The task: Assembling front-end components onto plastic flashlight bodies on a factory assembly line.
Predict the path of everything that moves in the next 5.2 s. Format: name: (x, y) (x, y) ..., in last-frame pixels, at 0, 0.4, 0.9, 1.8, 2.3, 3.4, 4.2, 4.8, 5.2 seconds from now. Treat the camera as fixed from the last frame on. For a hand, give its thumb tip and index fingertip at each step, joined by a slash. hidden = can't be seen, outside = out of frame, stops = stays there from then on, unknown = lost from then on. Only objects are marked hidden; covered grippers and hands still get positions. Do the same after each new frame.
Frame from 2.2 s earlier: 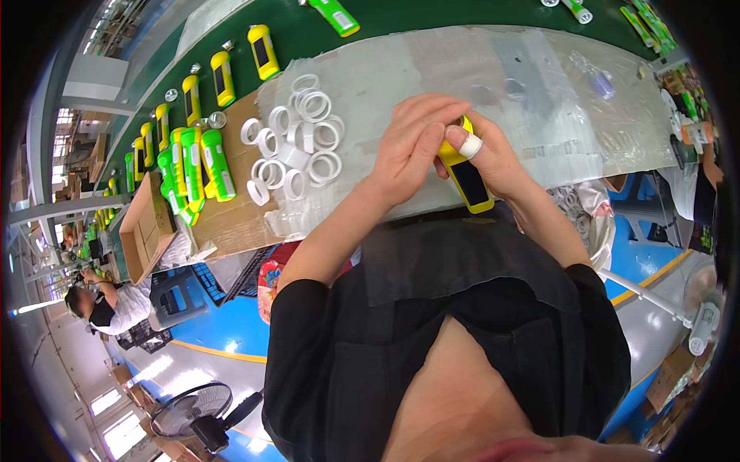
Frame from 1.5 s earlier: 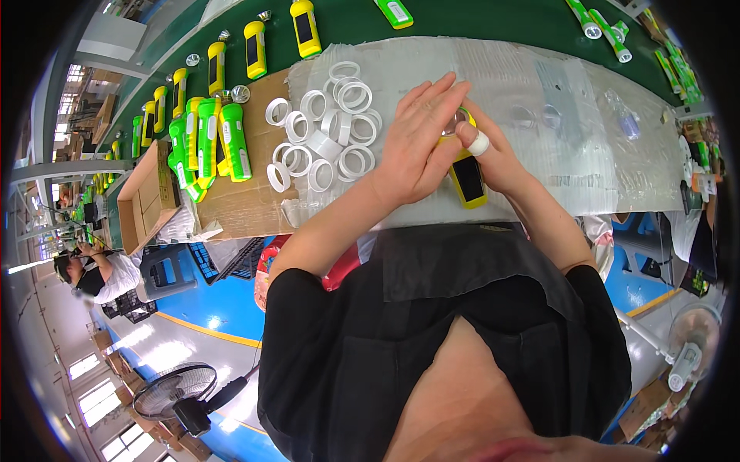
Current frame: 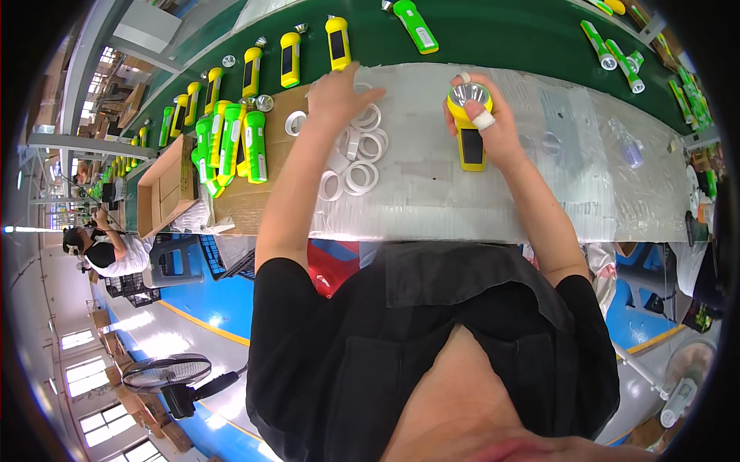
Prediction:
yellow and green flashlight: (469, 127) (471, 126) (477, 132) (487, 142) (486, 143) (541, 30) (606, 50) stops
yellow and green flashlight: (415, 27) (415, 27) (415, 27) (415, 27) (415, 27) (440, 20) (481, 172) (484, 206) (545, 208)
white plastic ring: hidden (427, 74) (466, 98) (505, 98) (505, 97) (577, 45) (615, 65) stops
left hand: (386, 82)/(361, 59) (426, 92)/(421, 74) (464, 124)/(463, 93) (512, 131)/(493, 98) (511, 130)/(494, 97) (475, 58)/(466, 24) (461, 98)/(468, 84) (485, 160)/(507, 154) (514, 152)/(517, 120)
right hand: (460, 99)/(452, 82) (461, 100)/(451, 83) (473, 111)/(473, 72) (505, 115)/(519, 91) (498, 103)/(510, 74) (571, 32)/(575, 32) (481, 137)/(454, 133) (480, 160)/(465, 143) (568, 168)/(545, 151)

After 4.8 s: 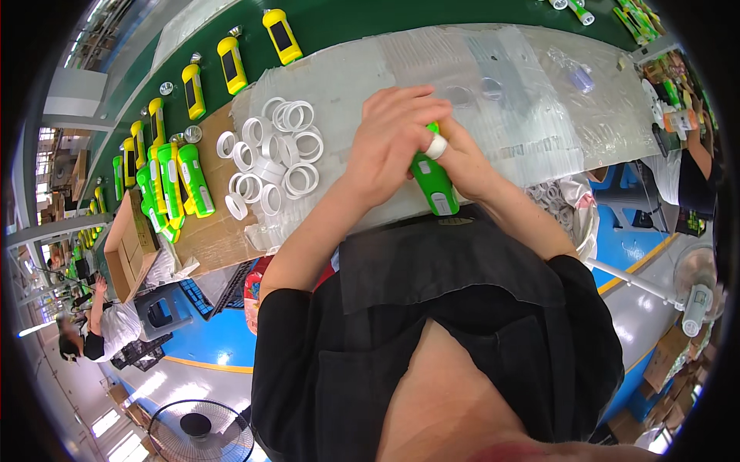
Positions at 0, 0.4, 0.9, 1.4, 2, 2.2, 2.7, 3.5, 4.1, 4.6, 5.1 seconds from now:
yellow and green flashlight: (432, 173) (500, 158) (439, 156) (399, 109) (392, 105) (397, 103) (395, 105) (408, 112) (415, 117) (421, 120) (422, 121)
white plastic ring: hidden hidden hidden hidden (354, 125) (353, 143) (339, 66) (407, 72) (432, 72) (437, 74) (437, 61)
left hand: (418, 125)/(444, 112) (456, 109)/(450, 76) (407, 123)/(423, 94) (336, 101)/(310, 67) (342, 92)/(341, 79) (364, 119)/(358, 92) (347, 85)/(337, 63) (417, 111)/(413, 73) (449, 105)/(432, 70) (456, 103)/(441, 69) (457, 90)/(432, 62)
right hand: (414, 126)/(397, 113) (516, 109)/(487, 98) (423, 114)/(403, 110) (395, 71)/(370, 59) (378, 80)/(366, 64) (387, 75)/(374, 58) (380, 81)/(370, 62) (430, 83)/(415, 43) (440, 87)/(446, 57) (447, 84)/(436, 48) (426, 67)/(459, 50)

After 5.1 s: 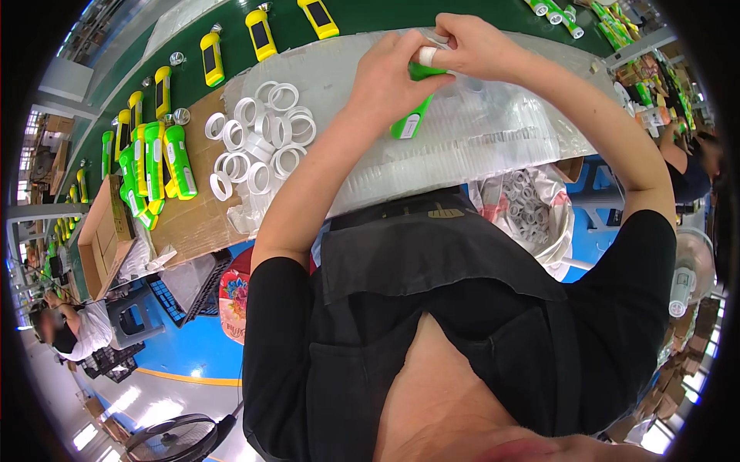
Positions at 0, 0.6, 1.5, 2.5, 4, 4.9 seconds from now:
yellow and green flashlight: (414, 102) (411, 96) (405, 4) outside stops
yellow and green flashlight: (318, 15) (318, 15) (318, 15) (425, 143) (441, 149) (396, 87)
white plastic ring: (430, 49) (423, 50) outside outside stops
left hand: (446, 76)/(426, 49) (437, 78)/(421, 52) (375, 26)/(360, 3) (410, 59)/(418, 53) (428, 101)/(440, 81) (229, 108)/(217, 102)
right hand: (419, 55)/(448, 43) (412, 58)/(424, 39) outside (431, 113)/(388, 110) (443, 90)/(421, 91) (377, 50)/(365, 40)

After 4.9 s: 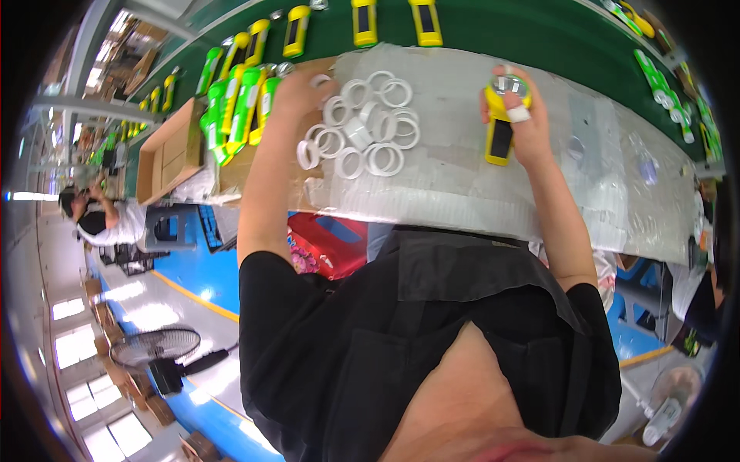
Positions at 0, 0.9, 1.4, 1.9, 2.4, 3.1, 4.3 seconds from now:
yellow and green flashlight: (503, 121) (505, 126) (515, 136) (520, 134) (517, 135) (536, 89) (517, 104)
white plastic ring: (320, 85) (510, 85) (544, 108) (552, 109) (548, 103) (574, 84) (560, 115)
left hand: (336, 80)/(325, 69) (501, 114)/(505, 87) (538, 136)/(528, 97) (541, 127)/(529, 92) (543, 131)/(534, 97) (517, 104)/(527, 75) (505, 111)/(516, 85)
right hand: (502, 88)/(493, 71) (510, 99)/(510, 60) (547, 119)/(536, 86) (536, 114)/(541, 77) (537, 106)/(554, 93) (563, 72)/(557, 71) (546, 64)/(529, 68)

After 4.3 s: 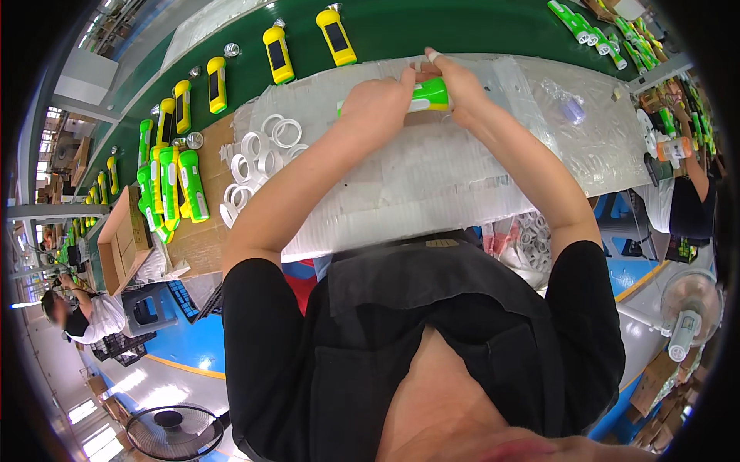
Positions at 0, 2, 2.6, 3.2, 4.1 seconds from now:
yellow and green flashlight: (410, 98) (392, 139) (400, 141) (390, 146) (255, 40)
yellow and green flashlight: (336, 37) (336, 37) (336, 37) (336, 37) (373, 34)
white plastic ring: (449, 94) (369, 110) (385, 123) (362, 94) (247, 57)
left hand: (399, 110)/(401, 81) (407, 113)/(394, 94) (394, 113)/(405, 97) (327, 61)/(392, 80) (266, 54)/(246, 46)
right hand: (423, 49)/(413, 58) (381, 169)/(388, 140) (389, 162)/(393, 125) (404, 152)/(384, 151) (352, 34)/(376, 7)

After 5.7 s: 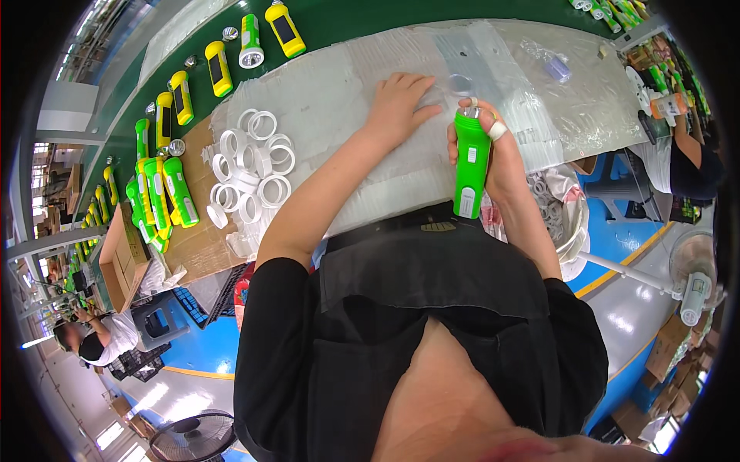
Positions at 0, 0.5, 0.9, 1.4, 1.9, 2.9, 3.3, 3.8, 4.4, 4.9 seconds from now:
yellow and green flashlight: (471, 162) (466, 160) (438, 175) (394, 185) (369, 158) (393, 140) (362, 148) (380, 138) (374, 146) (370, 157)
left hand: (438, 106)/(430, 76) (434, 106)/(431, 81) (430, 121)/(448, 101) (376, 147)/(381, 122) (342, 144)/(336, 116) (365, 129)/(362, 104) (354, 137)/(347, 104) (359, 125)/(350, 90) (357, 121)/(369, 93) (355, 123)/(369, 100)
right hand: (483, 109)/(461, 100) (477, 104)/(451, 97) (441, 120)/(413, 122) (388, 129)/(366, 119) (336, 118)/(322, 122) (378, 93)/(356, 91) (357, 132)/(341, 105) (367, 134)/(353, 109) (370, 124)/(349, 110) (363, 117)/(343, 116)

